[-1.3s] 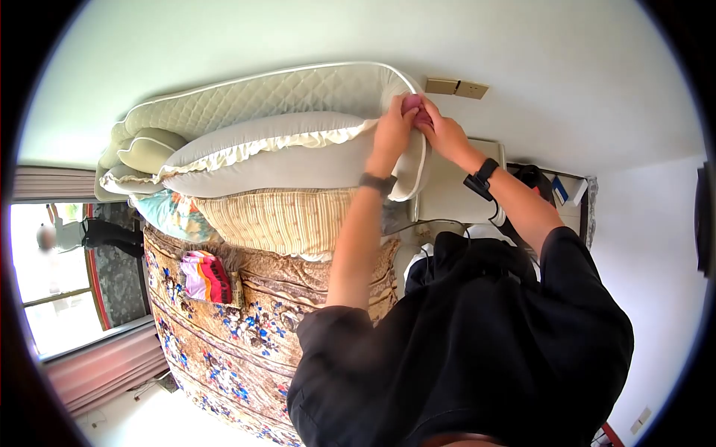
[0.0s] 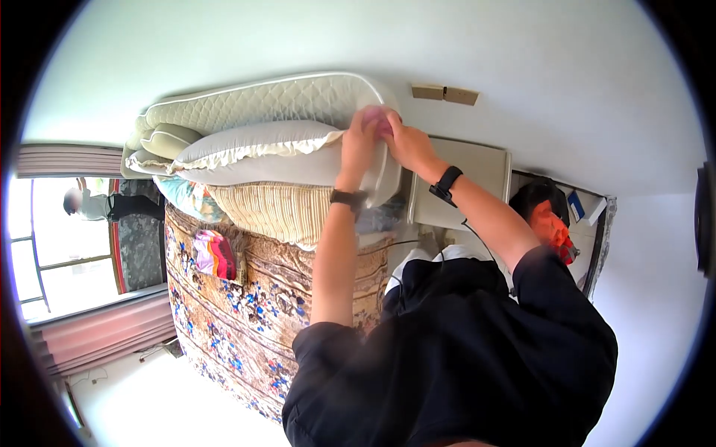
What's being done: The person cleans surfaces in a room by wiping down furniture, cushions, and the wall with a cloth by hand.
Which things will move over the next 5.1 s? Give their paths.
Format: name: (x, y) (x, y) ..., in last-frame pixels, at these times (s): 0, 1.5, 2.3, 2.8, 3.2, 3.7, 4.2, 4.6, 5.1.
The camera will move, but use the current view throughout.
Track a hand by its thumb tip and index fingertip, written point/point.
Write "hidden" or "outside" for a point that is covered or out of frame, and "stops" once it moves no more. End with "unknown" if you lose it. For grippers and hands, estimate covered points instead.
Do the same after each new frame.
pink cleaning cloth: (378, 121) (366, 204) (277, 168) (300, 179) (265, 172) (315, 171) (299, 180) (257, 175) (272, 167)
left hand: (375, 119)/(372, 107) (363, 212)/(358, 186) (278, 174)/(268, 166) (300, 185)/(295, 179) (266, 174)/(261, 169) (307, 175)/(301, 166) (293, 184)/(289, 178) (256, 175)/(252, 172) (269, 174)/(265, 166)
right hand: (383, 131)/(385, 110) (368, 214)/(371, 189) (281, 176)/(275, 157) (302, 184)/(298, 172) (269, 178)/(267, 170) (320, 178)/(326, 171) (299, 185)/(303, 178) (261, 181)/(256, 169) (280, 174)/(272, 163)

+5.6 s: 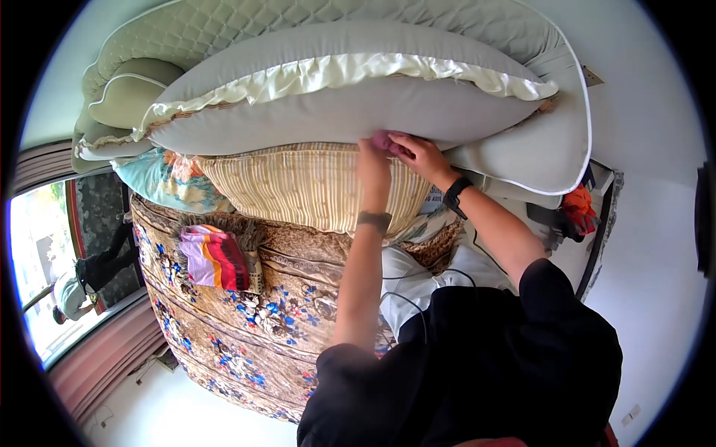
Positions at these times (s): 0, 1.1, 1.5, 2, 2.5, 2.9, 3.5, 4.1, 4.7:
pink cleaning cloth: (387, 143) (434, 153) (443, 138) (493, 140) (398, 139) (501, 147) (583, 172) (580, 142) (563, 194)
left hand: (379, 145)/(373, 139) (428, 158)/(420, 147) (439, 142)/(425, 130) (485, 150)/(479, 132) (393, 143)/(379, 135) (495, 157)/(485, 138) (584, 174)/(573, 151) (577, 135)/(562, 122) (550, 194)/(541, 184)
right hand: (398, 151)/(392, 134) (444, 161)/(445, 144) (453, 148)/(458, 126) (485, 147)/(502, 131) (409, 149)/(417, 126) (505, 164)/(517, 142) (586, 181)/(593, 167) (587, 148)/(590, 133) (571, 199)/(580, 175)

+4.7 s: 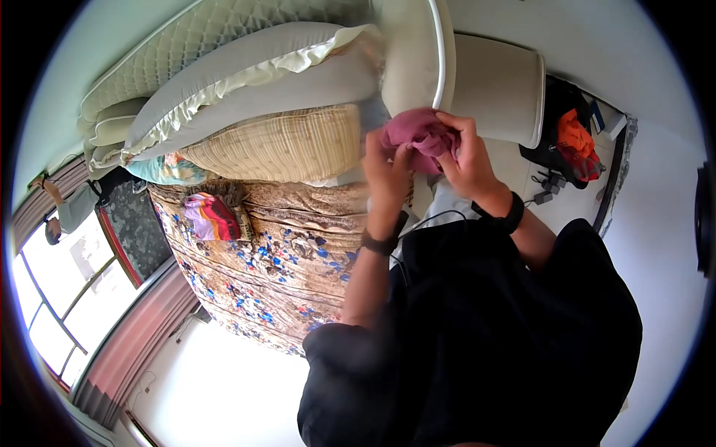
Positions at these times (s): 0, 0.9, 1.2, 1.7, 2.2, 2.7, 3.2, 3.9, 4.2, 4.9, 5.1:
pink cleaning cloth: (421, 139) (422, 55) (418, 73) (400, 146) (357, 125) (379, 113) (378, 101) (393, 131) (380, 105) (388, 120) (386, 114)
left hand: (407, 139)/(392, 129) (407, 50)/(399, 44) (401, 66)/(394, 57) (390, 142)/(385, 128) (350, 121)/(344, 97) (382, 129)/(377, 94) (374, 117)/(372, 90) (385, 144)/(390, 131) (377, 118)/(380, 97) (385, 133)/(392, 119) (382, 127)/(389, 113)
right hand: (431, 143)/(441, 113) (442, 55)/(453, 41) (439, 82)/(447, 59) (411, 160)/(418, 144) (357, 137)/(368, 130) (383, 123)/(391, 123) (381, 109)/(385, 109) (396, 134)/(405, 131) (372, 112)/(386, 112) (385, 127)/(396, 131) (382, 121)/(393, 124)

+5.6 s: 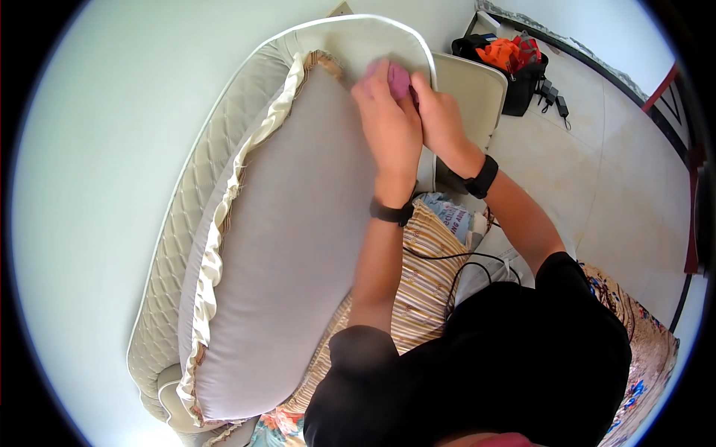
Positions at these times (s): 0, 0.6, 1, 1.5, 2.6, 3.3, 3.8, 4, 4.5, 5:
pink cleaning cloth: (394, 82) (418, 168) (362, 287) (256, 374) (263, 351) (278, 331) (329, 277) (324, 301) (264, 315) (336, 286)
left hand: (405, 88)/(383, 60) (427, 182)/(407, 159) (376, 296)/(339, 283) (271, 369)/(239, 377) (272, 354)/(246, 360) (288, 335)/(260, 336) (333, 292)/(312, 281) (326, 313)/(307, 301) (279, 315)/(244, 323) (340, 297)/(322, 288)
right hand: (405, 103)/(411, 89) (426, 177)/(429, 163) (382, 287)/(365, 272) (283, 372)/(261, 371) (277, 346)/(261, 342) (296, 320)/(277, 317) (342, 273)/(337, 265) (340, 293)/(333, 287) (276, 302)/(261, 302) (346, 280)/(337, 273)

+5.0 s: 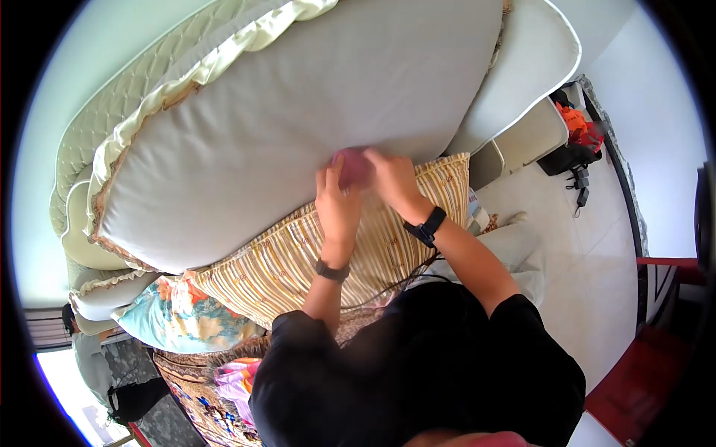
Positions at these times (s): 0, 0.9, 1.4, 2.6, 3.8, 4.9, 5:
pink cleaning cloth: (354, 167) (406, 161) (397, 213) (446, 196) (578, 72) (572, 84) (561, 93)
left hand: (351, 180)/(341, 159) (405, 171)/(398, 150) (402, 224)/(387, 201) (452, 210)/(443, 187) (574, 91)/(571, 62) (573, 103)/(571, 75) (563, 112)/(561, 84)
right hand: (366, 168)/(363, 156) (411, 167)/(414, 151) (406, 213)/(407, 199) (452, 205)/(454, 188) (554, 83)/(578, 70) (558, 93)/(572, 84) (550, 102)/(563, 91)

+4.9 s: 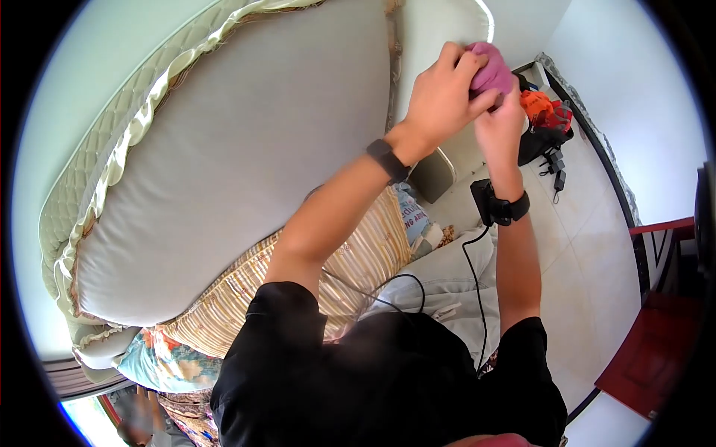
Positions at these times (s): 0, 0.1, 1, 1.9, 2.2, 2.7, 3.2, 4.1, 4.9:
pink cleaning cloth: (489, 70) (479, 86) (486, 155) (479, 127) (451, 131) (462, 117) (471, 126) (490, 96) (438, 90)
left hand: (493, 95)/(482, 59) (485, 110)/(474, 75) (489, 163)/(481, 147) (484, 132)/(469, 121) (457, 132)/(443, 124) (465, 118)/(453, 111) (478, 126)/(464, 119) (493, 98)/(483, 92) (444, 91)/(434, 87)
right hand: (473, 87)/(492, 71) (467, 100)/(483, 82) (484, 167)/(487, 149) (483, 137)/(480, 122) (454, 138)/(450, 125) (464, 125)/(461, 117) (473, 135)/(469, 125) (488, 105)/(487, 95) (441, 98)/(440, 90)

